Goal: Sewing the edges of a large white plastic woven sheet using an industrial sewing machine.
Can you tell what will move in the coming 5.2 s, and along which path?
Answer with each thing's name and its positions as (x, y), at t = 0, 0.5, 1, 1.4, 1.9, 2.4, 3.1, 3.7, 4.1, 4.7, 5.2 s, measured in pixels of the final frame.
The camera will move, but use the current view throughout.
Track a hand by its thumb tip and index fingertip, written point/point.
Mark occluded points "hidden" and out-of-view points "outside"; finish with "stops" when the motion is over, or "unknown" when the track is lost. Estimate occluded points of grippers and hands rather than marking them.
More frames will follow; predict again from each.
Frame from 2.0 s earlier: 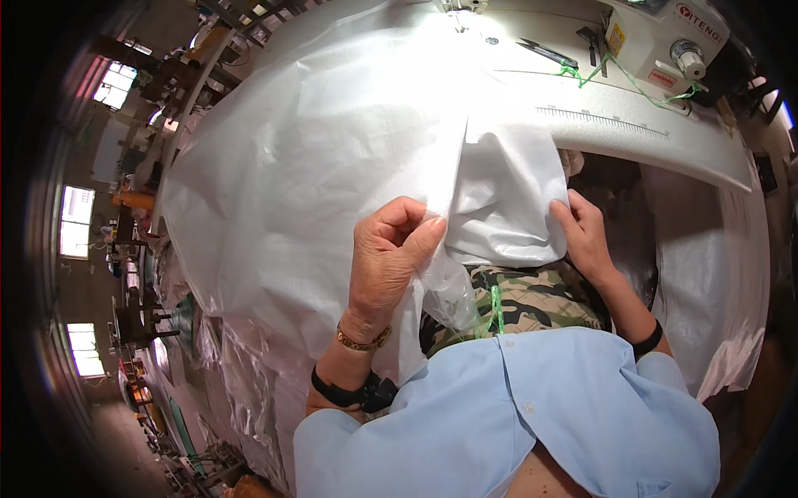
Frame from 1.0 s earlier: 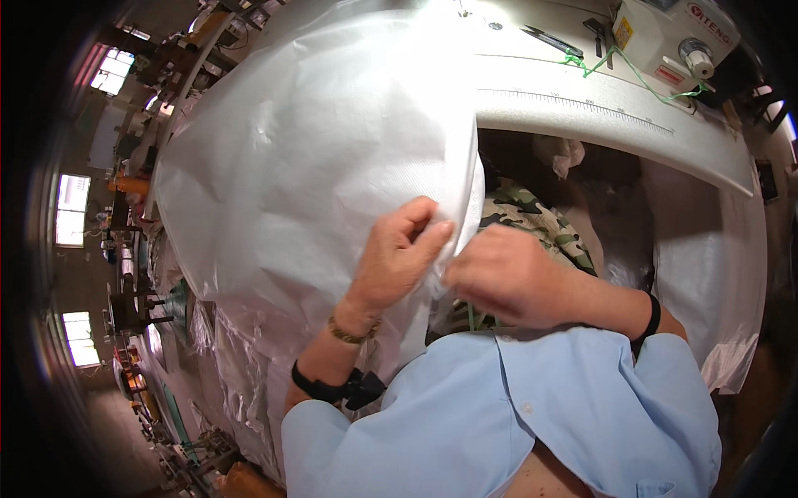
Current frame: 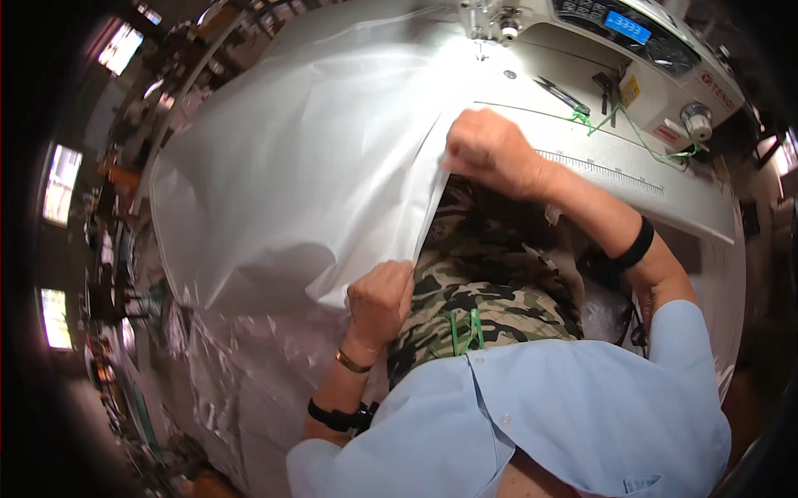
large white woven plastic sheet: (312, 168) (302, 205) (300, 200) (303, 191) (316, 192) (323, 183) (288, 187) stops
left hand: (408, 274)/(409, 267) (422, 275)/(419, 246) (429, 265)/(417, 247) (414, 255)/(412, 249) (415, 265)/(418, 250) (461, 274)/(467, 259) (472, 274)/(472, 258) (468, 269)/(467, 256) (469, 269)/(464, 266) (470, 272)/(467, 262) (467, 271)/(466, 258)
right hand: (447, 173)/(457, 161) (454, 151)/(462, 143) (445, 233)/(438, 211) (454, 182)/(463, 164) (466, 146)/(474, 122) (470, 111)/(490, 78) (475, 113)/(495, 94) stops

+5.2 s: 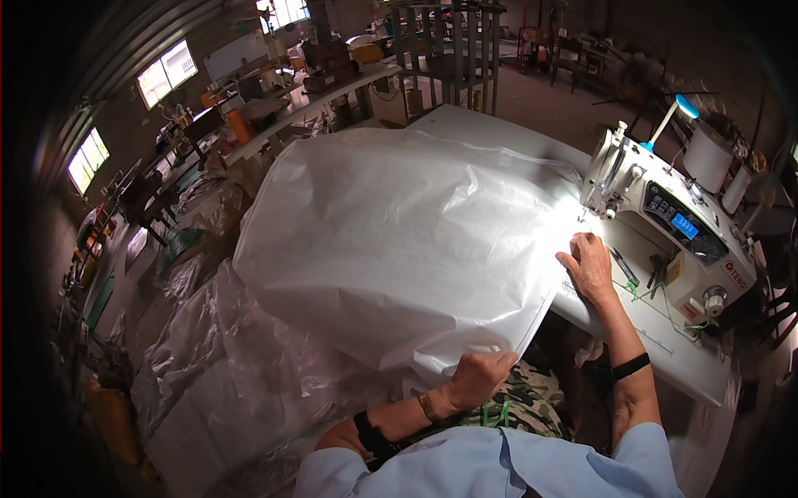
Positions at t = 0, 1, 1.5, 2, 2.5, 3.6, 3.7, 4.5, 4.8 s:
large white woven plastic sheet: (399, 244) (401, 244) (405, 244) (407, 243) (410, 244) (451, 242) (450, 243) (450, 240) (453, 229)
left hand: (505, 371)/(511, 360) (506, 370)/(505, 368) (504, 371)/(504, 370) (503, 371)/(505, 368) (502, 375)/(504, 369) (500, 373)/(507, 365) (500, 373)/(507, 364) (502, 357)/(508, 348) (519, 317)/(522, 311)

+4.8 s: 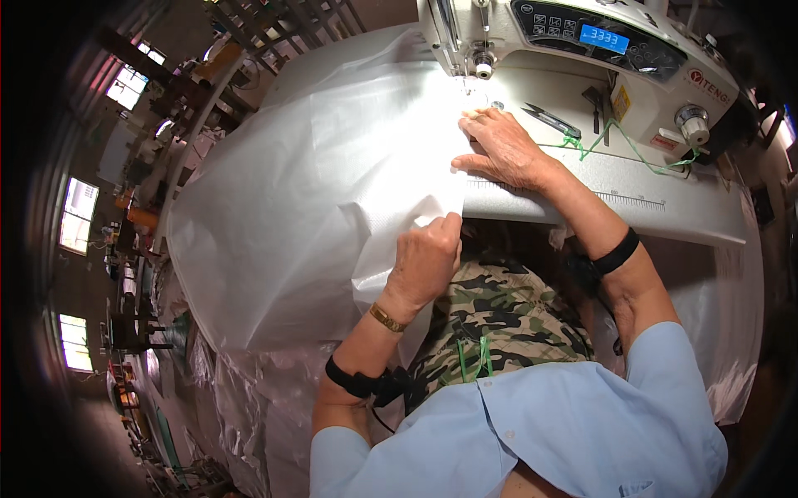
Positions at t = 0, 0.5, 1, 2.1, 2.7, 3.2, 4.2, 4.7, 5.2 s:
large white woven plastic sheet: (324, 193) (311, 189) (317, 220) (307, 233) (314, 222) (341, 224) (354, 246) (341, 266) (331, 294)
clear plastic liner: hidden hidden (421, 225) (421, 225) (442, 223) (423, 278) (387, 327) (372, 347) (336, 351)
left hand: (452, 240)/(449, 234) (464, 150)/(461, 146) (377, 182)/(376, 155) (360, 165)/(373, 147) (365, 161)/(378, 143) (368, 175)/(373, 158) (403, 312)/(404, 274) (367, 307)/(373, 306) (238, 339)/(242, 336)
right hand: (453, 164)/(467, 128) (471, 139)/(462, 125) (481, 137)/(472, 116) (438, 240)/(442, 209) (466, 289)/(464, 286) (577, 292)/(581, 285) (423, 427)/(414, 421) (419, 303)/(417, 286) (398, 320)/(394, 338)

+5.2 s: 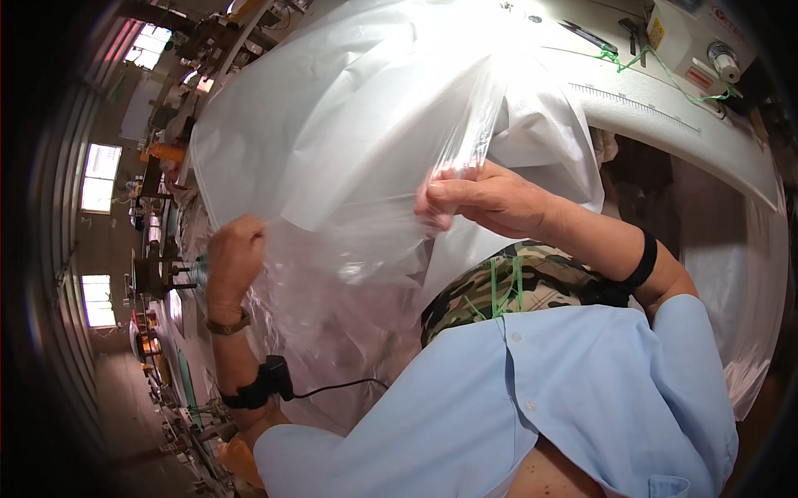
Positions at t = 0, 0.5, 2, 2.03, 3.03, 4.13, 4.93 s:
large white woven plastic sheet: (355, 118) (355, 118) (407, 131) (411, 131) (412, 175) (399, 166) (396, 148)
clear plastic liner: (355, 243) (368, 255) (521, 176) (530, 178) (496, 247) (482, 242) (454, 229)
left hand: (254, 235)/(259, 233) (176, 311)/(175, 310) (458, 257)/(479, 217) (467, 262)/(490, 224) (491, 268)/(485, 268) (470, 244)/(477, 251) (451, 243)/(448, 249)
right hand: (427, 184)/(420, 212) (475, 217)/(474, 234) (503, 226)/(494, 240) (504, 227)/(495, 242) (497, 319)/(514, 312) (483, 316)/(490, 301) (450, 257)/(456, 261)

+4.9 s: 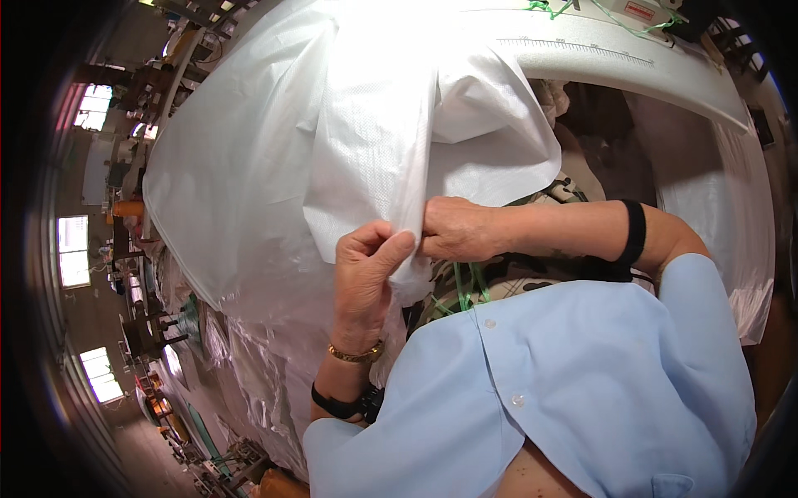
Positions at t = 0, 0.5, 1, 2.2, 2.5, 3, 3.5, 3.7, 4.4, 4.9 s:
large white woven plastic sheet: (318, 143) (317, 154) (304, 158) (297, 160) (286, 119) (264, 70) (272, 113) (274, 131) (285, 175) (283, 191)
clear plastic liner: (409, 218) (404, 219) (360, 224) (299, 309) (246, 300) (148, 283) (252, 299) (257, 296) (269, 295) (274, 295)
left hand: (406, 234)/(405, 240) (391, 229)/(387, 237) (324, 213)/(323, 220) (422, 236)/(423, 253) (336, 236)/(336, 239) (296, 232)/(301, 236) (381, 264)/(377, 263) (397, 263)/(393, 262) (411, 265)/(414, 268) (415, 278)/(403, 283)
right hand: (413, 249)/(421, 251) (533, 202)/(537, 194) (519, 253)/(514, 243) (452, 295)/(441, 286) (444, 180)/(444, 128) (276, 212)/(255, 191) (381, 230)/(355, 206) (384, 244)/(353, 239) (408, 227)/(399, 219) (408, 257)/(408, 244)

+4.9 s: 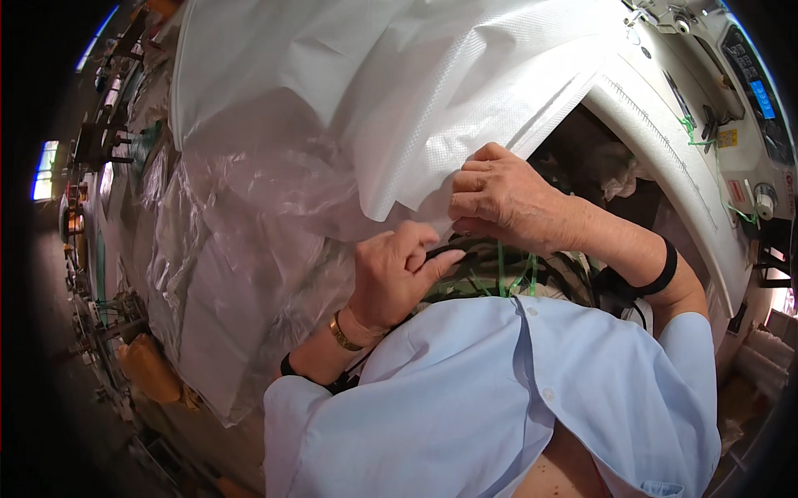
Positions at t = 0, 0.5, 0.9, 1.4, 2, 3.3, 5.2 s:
large white woven plastic sheet: (374, 75) (359, 87) (359, 86) (360, 92) (362, 88) (427, 19) (472, 5)
clear plastic liner: (281, 181) (285, 190) (287, 185) (287, 187) (284, 181) (294, 168) (314, 131)
left hand: (449, 253)/(435, 251) (422, 239)/(405, 233) (370, 243)/(362, 238) (437, 249)/(437, 209) (440, 222)/(439, 191) (450, 217)/(459, 190) (479, 255)/(500, 243)
right hand: (459, 231)/(468, 220) (446, 209)/(456, 198) (445, 205)/(457, 196) (449, 217)/(463, 207) (457, 189)/(474, 185) (470, 192)/(494, 182) (588, 58)/(610, 52)

